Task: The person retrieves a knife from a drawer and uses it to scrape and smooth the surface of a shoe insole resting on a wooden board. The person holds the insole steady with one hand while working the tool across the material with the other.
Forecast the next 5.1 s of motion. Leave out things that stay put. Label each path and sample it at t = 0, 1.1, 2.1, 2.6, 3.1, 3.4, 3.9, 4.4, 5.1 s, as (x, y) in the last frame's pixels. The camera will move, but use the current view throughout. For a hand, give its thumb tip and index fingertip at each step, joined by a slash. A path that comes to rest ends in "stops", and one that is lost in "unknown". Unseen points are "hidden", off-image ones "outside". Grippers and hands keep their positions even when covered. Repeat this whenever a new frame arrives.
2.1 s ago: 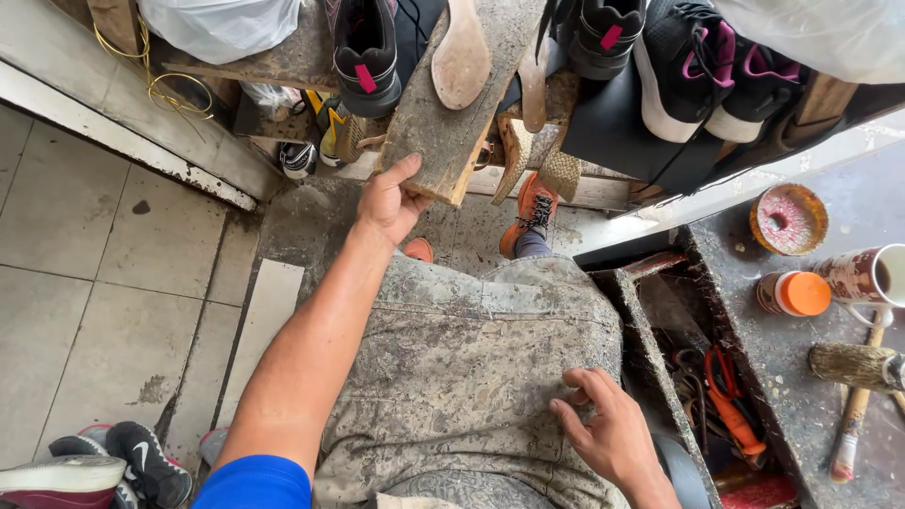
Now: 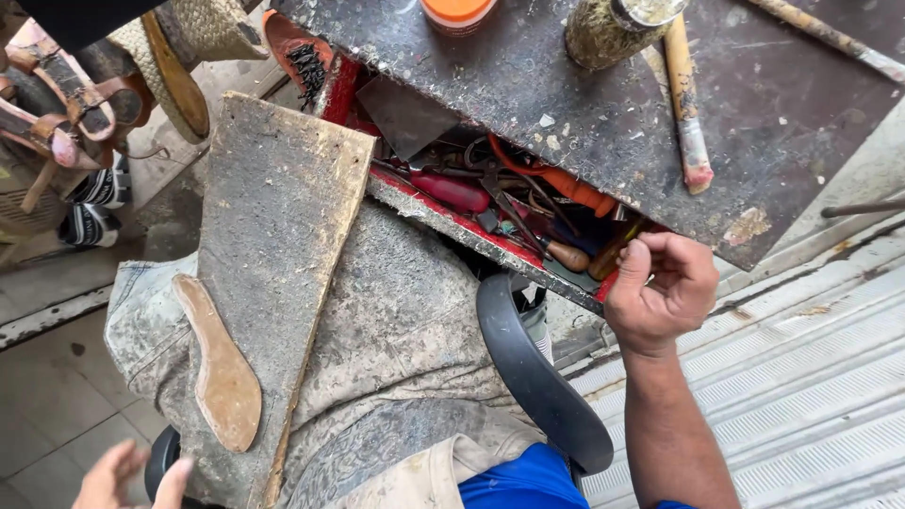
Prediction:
worn wooden board: (266, 290) (241, 309) (256, 269) (278, 298) (283, 300) (288, 313) (270, 311) (264, 313) (251, 297)
tan shoe insole: (219, 365) (177, 351) (178, 330) (210, 331) (214, 330) (216, 330) (202, 337) (205, 345) (207, 347)
left hand: (195, 443)/(122, 425) (264, 412)/(165, 357) (279, 391)/(185, 335) (293, 396)/(191, 349) (293, 409)/(195, 358) (296, 408)/(199, 355) (297, 409)/(189, 362) (298, 404)/(193, 363) (307, 391)/(212, 348)
right hand: (638, 243)/(650, 240) (557, 243)/(555, 224) (626, 245)/(608, 240) (660, 221)/(646, 188) (493, 251)/(510, 229) (435, 273)/(451, 242) (434, 260)/(456, 206) (448, 253)/(472, 206) (799, 296)/(858, 316)

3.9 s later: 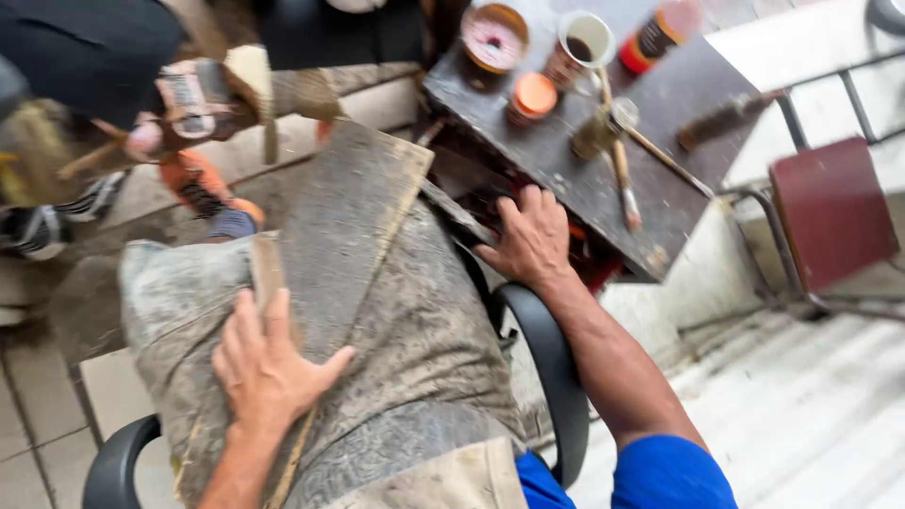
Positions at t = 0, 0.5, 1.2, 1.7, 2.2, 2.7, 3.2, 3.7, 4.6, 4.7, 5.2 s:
worn wooden board: (318, 290) (319, 287) (324, 264) (317, 264) (317, 257) (328, 266) (325, 272) (307, 296) (287, 323) (280, 319) (290, 334)
tan shoe insole: (269, 290) (272, 295) (281, 293) (278, 295) (281, 293) (274, 299) (273, 299) (276, 330) (318, 304) (322, 299) (327, 308)
small metal knife: hidden hidden hidden hidden hidden hidden hidden (547, 227) (336, 235) (326, 227) (315, 223)
left hand: (349, 360)/(278, 292) (352, 354)/(285, 291) (363, 344)/(308, 280) (358, 350)/(306, 282) (358, 347)/(317, 277) (358, 346)/(301, 283) (354, 348)/(286, 292) (311, 391)/(238, 358) (335, 369)/(299, 336) (344, 362)/(306, 330) (336, 301)/(283, 234)
right hand: (478, 253)/(505, 212) (486, 251)/(515, 214) (696, 274)/(724, 275) (684, 267)/(708, 272) (658, 261)/(678, 265) (548, 263)/(533, 265) (527, 264)/(528, 256) (550, 233)/(537, 229) (336, 242)/(335, 238) (327, 233)/(327, 226) (307, 229)/(324, 219)

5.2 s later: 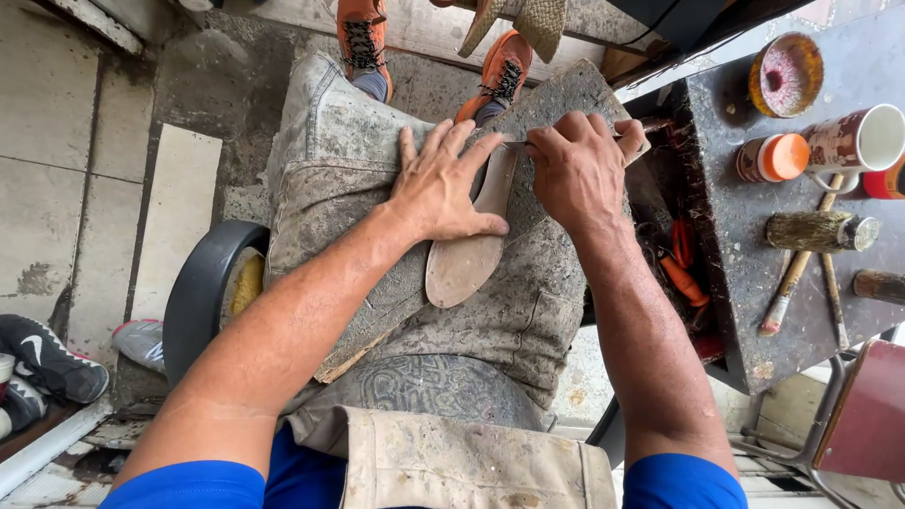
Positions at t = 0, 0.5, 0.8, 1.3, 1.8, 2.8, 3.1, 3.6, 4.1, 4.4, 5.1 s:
small metal knife: (529, 143) (521, 154) (525, 154) (522, 169) (511, 205) (515, 207) (515, 213) (521, 180) (516, 182) (513, 220) (566, 252)
left hand: (507, 228)/(498, 135) (502, 235)/(499, 133) (503, 235)/(497, 134) (500, 240)/(498, 133) (497, 248)/(495, 133) (486, 268)/(495, 133) (486, 268)/(495, 135) (489, 271)/(496, 134) (489, 269)/(496, 133) (487, 269)/(496, 132) (482, 272)/(470, 120)
right hand: (521, 144)/(536, 145) (530, 151)/(533, 163) (536, 155)/(537, 165) (537, 173)/(530, 186) (522, 193)/(517, 204) (523, 208)/(520, 222) (522, 213)/(518, 227) (530, 171)/(529, 187) (527, 173)/(529, 189) (519, 206)/(520, 221) (558, 254)/(562, 253)

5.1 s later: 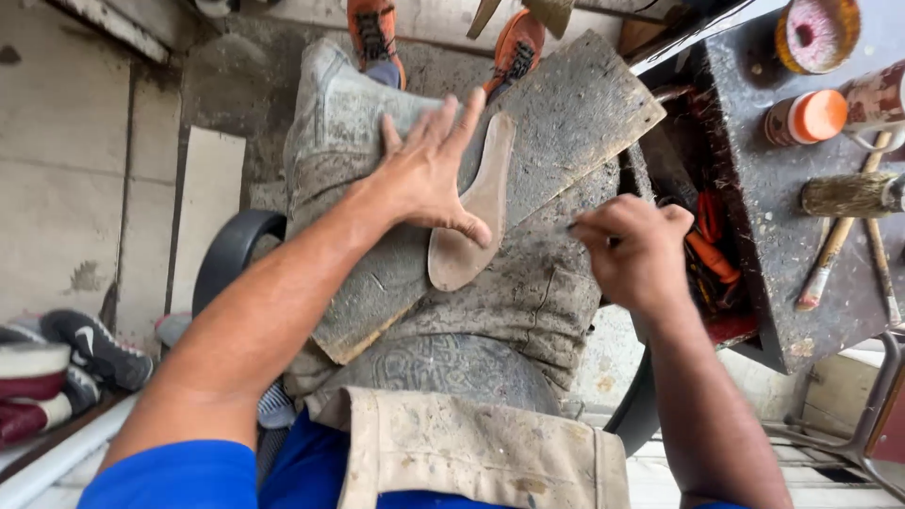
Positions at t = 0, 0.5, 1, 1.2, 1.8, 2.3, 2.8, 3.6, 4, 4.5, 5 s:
tan shoe insole: (478, 205) (523, 148) (506, 158) stops
small metal knife: (581, 226) (610, 191) (599, 185) (562, 161) (549, 150) (552, 163) (552, 175) (548, 157) (548, 192) (550, 186) (550, 179)
left hand: (495, 248)/(478, 94) (547, 210)/(533, 143) (488, 137)/(491, 106) (516, 233)/(518, 141) (516, 238)/(520, 129) (516, 241)/(521, 128) stops
right hand: (573, 229)/(577, 227) (606, 197)/(603, 179) (599, 190)/(595, 182) (561, 168)/(562, 155) (540, 146)/(560, 148) (543, 155)/(558, 161) (549, 166)/(561, 178) (550, 153)/(557, 168) (553, 179)/(557, 196) stops

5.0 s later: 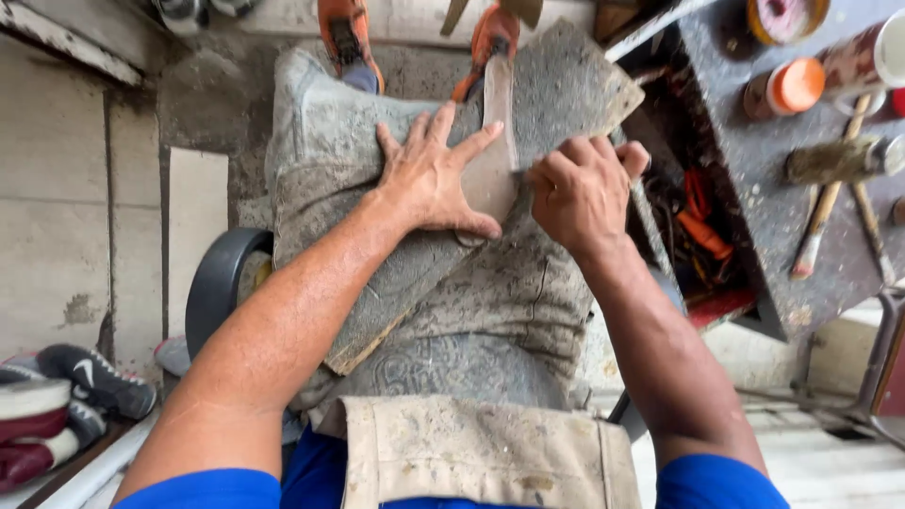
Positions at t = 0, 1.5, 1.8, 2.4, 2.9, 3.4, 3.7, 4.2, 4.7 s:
tan shoe insole: (492, 153) (492, 129) stops
small metal knife: (533, 171) (540, 162) (544, 162) (537, 177) (539, 164) (537, 150) (537, 138) (539, 156) (535, 195)
left hand: (499, 239)/(496, 123) (512, 218)/(498, 130) stops
right hand: (540, 172)/(548, 185) (534, 156)/(552, 164) (538, 160)/(552, 168) (553, 166)/(546, 186) (550, 163)/(556, 180) (534, 142)/(551, 151) (533, 137)/(552, 143) (548, 153)/(560, 169) (546, 180)/(552, 198)

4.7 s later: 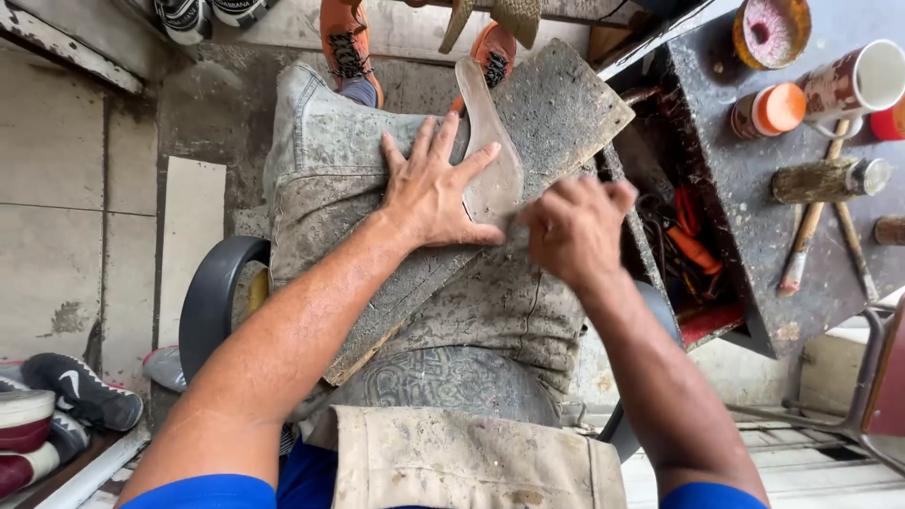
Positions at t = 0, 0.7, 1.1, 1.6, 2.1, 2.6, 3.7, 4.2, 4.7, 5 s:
tan shoe insole: (492, 148) (484, 145) (486, 143) (490, 138) (495, 153) (494, 160) (480, 143) (480, 148) (463, 147) (462, 145)
small metal knife: (529, 215) (532, 199) (530, 211) (533, 186) (539, 167) (538, 172) (529, 187) (532, 185) (531, 198) (524, 209)
left hand: (501, 239)/(493, 150) (517, 227)/(483, 143) (515, 227)/(483, 142) (509, 237)/(489, 148) (510, 247)/(498, 159) (508, 247)/(498, 159) (511, 223)/(478, 136) (515, 227)/(478, 137) (497, 228)/(503, 167) (496, 228)/(502, 171)
right hand: (540, 201)/(545, 218) (532, 196)/(546, 203) (536, 198)/(547, 213) (539, 190)/(551, 202) (533, 165)/(550, 163) (534, 174)/(549, 174) (528, 179)/(544, 183) (530, 187)/(542, 195) (531, 188)/(546, 199) (517, 198)/(536, 215)

